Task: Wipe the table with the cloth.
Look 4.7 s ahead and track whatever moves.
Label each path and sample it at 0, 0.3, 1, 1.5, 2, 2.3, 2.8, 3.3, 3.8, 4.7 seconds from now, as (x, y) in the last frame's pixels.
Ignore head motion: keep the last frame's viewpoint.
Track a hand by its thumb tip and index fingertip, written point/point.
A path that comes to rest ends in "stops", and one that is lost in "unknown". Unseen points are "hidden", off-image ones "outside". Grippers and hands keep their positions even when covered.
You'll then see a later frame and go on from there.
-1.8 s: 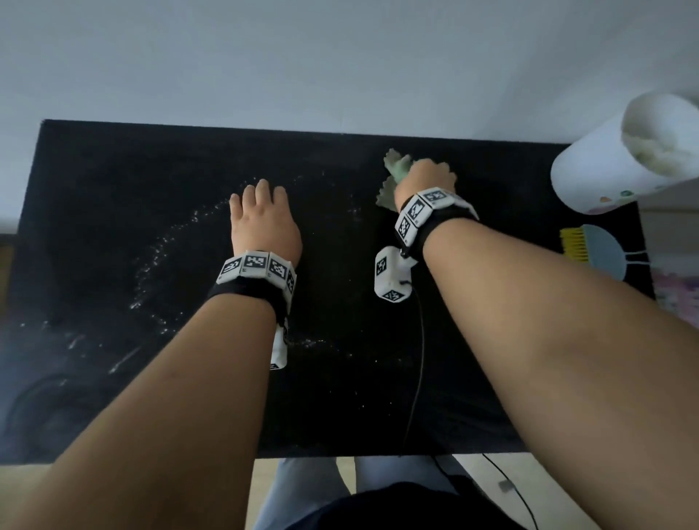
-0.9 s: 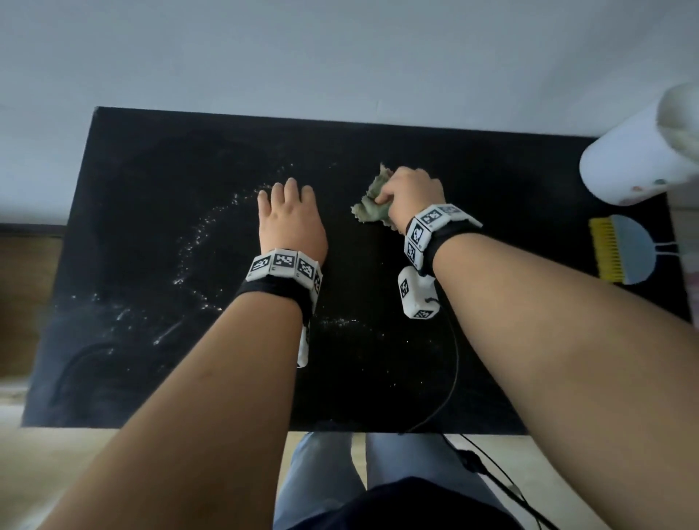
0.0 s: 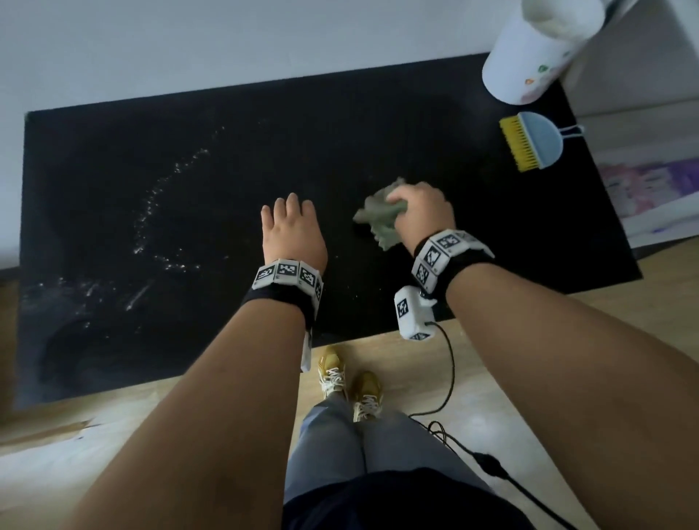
green cloth: (383, 212) (383, 225) (365, 173) (350, 260) (420, 261) (363, 287) (346, 281) (284, 247) (308, 188) (277, 152)
left hand: (312, 227)/(305, 196) (312, 246)/(306, 217) (296, 231)/(288, 206) (304, 252)/(296, 227) (312, 277)/(308, 248) (281, 288)/(280, 256) (203, 284)/(207, 253) (183, 259)/(186, 230) (174, 216)/(176, 191) (172, 181)/(170, 154)
right hand: (403, 212)/(385, 200) (401, 232)/(390, 218) (376, 179)/(388, 159) (364, 259)/(354, 261) (431, 280)/(427, 254) (367, 305)/(376, 287) (358, 293)/(365, 280) (292, 260)/(305, 250) (319, 198)/(324, 180) (282, 140)/(301, 145)

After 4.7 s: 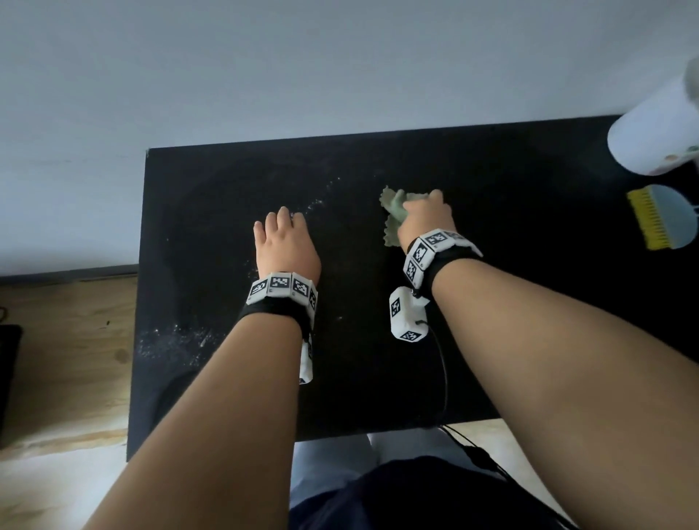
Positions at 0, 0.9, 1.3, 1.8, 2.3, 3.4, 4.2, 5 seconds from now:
green cloth: (396, 211) (315, 197) (381, 145) (307, 160) (300, 253) (311, 333) (273, 327) (255, 271)
left hand: (298, 239)/(296, 209) (261, 213)/(260, 190) (258, 212)/(254, 186) (234, 220)/(231, 196) (245, 254)/(238, 228) (242, 333)/(244, 299) (204, 349)/(206, 312) (188, 290)/(184, 262)
right hand: (408, 203)/(420, 204) (321, 188)/(334, 179) (379, 158)/(402, 143) (301, 161)/(321, 149) (305, 258)/(305, 247) (321, 327)/(316, 313) (281, 335)/(284, 320) (265, 261)/(261, 258)

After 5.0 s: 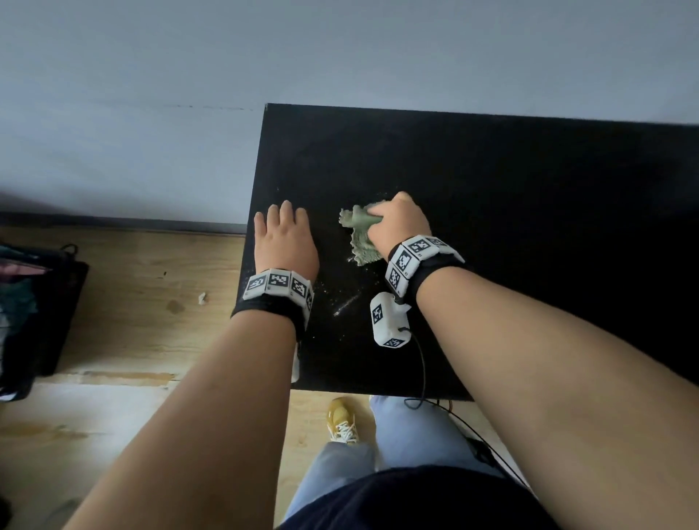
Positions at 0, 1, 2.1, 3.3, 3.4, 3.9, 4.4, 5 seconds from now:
green cloth: (362, 228) (394, 144) (364, 111) (297, 233) (311, 207) (345, 213) (355, 269) (337, 301)
left hand: (302, 235)/(300, 209) (298, 190)/(296, 170) (256, 171)/(257, 153) (247, 245)/(243, 219) (255, 250)/(249, 223) (276, 263)/(269, 234) (286, 294)/(288, 262) (273, 317)/(279, 283)
right hand: (375, 220)/(368, 218) (404, 149)/(410, 140) (357, 132)/(375, 113) (307, 221)/(294, 227) (326, 193)/(310, 198) (348, 204)/(365, 177) (368, 270)/(366, 254) (340, 302)/(368, 285)

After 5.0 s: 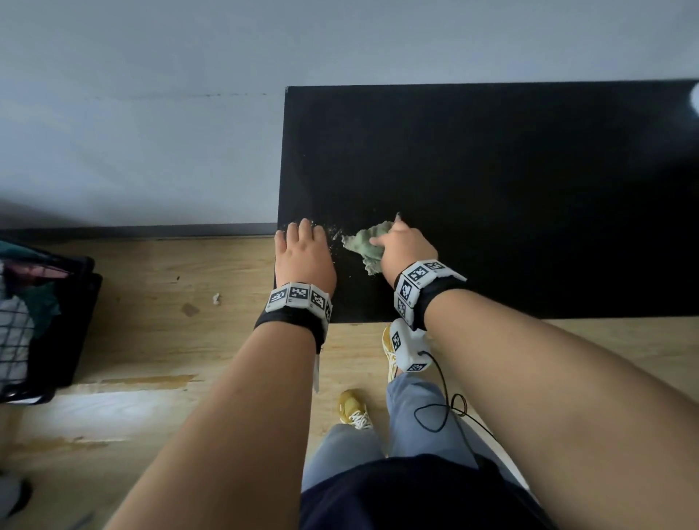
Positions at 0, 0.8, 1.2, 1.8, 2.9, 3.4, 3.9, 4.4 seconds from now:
green cloth: (368, 244) (333, 240) (372, 208) (288, 219) (299, 283) (315, 198) (277, 216) (292, 295)
left hand: (317, 252)/(318, 225) (277, 270)/(274, 244) (277, 264)/(271, 238) (251, 275)/(238, 250) (245, 297)/(240, 267) (242, 272)/(231, 245) (240, 268)/(229, 241) (242, 300)/(235, 271)
right hand: (372, 240)/(393, 229) (349, 245)/(351, 241) (383, 219)/(392, 209) (299, 211)/(300, 203) (307, 277)/(317, 265) (320, 208)/(335, 196) (288, 218)/(284, 205) (297, 284)/(298, 264)

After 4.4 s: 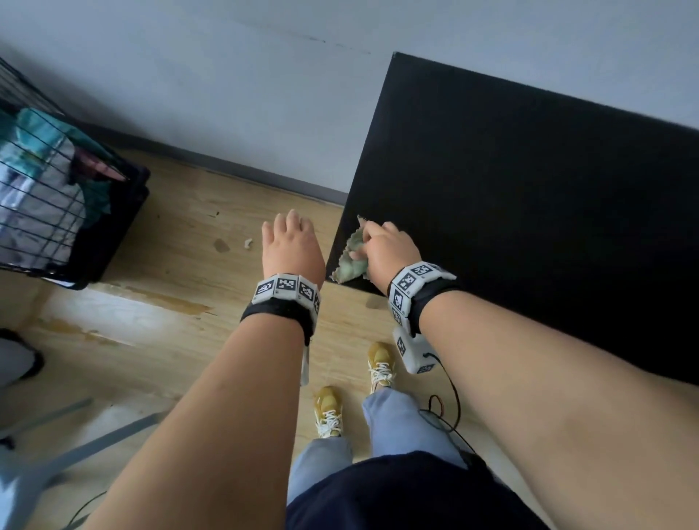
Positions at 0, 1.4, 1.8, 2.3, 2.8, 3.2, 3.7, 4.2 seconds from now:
green cloth: (353, 257) (382, 289) (495, 312) (630, 347) outside outside outside outside
left hand: (306, 247)/(306, 218) (328, 285)/(336, 258) (436, 300)/(443, 268) (571, 326)/(575, 298) outside outside outside outside
right hand: (362, 248)/(366, 230) (393, 286)/(411, 265) (517, 317)/(525, 306) (659, 358)/(665, 339) outside outside outside outside

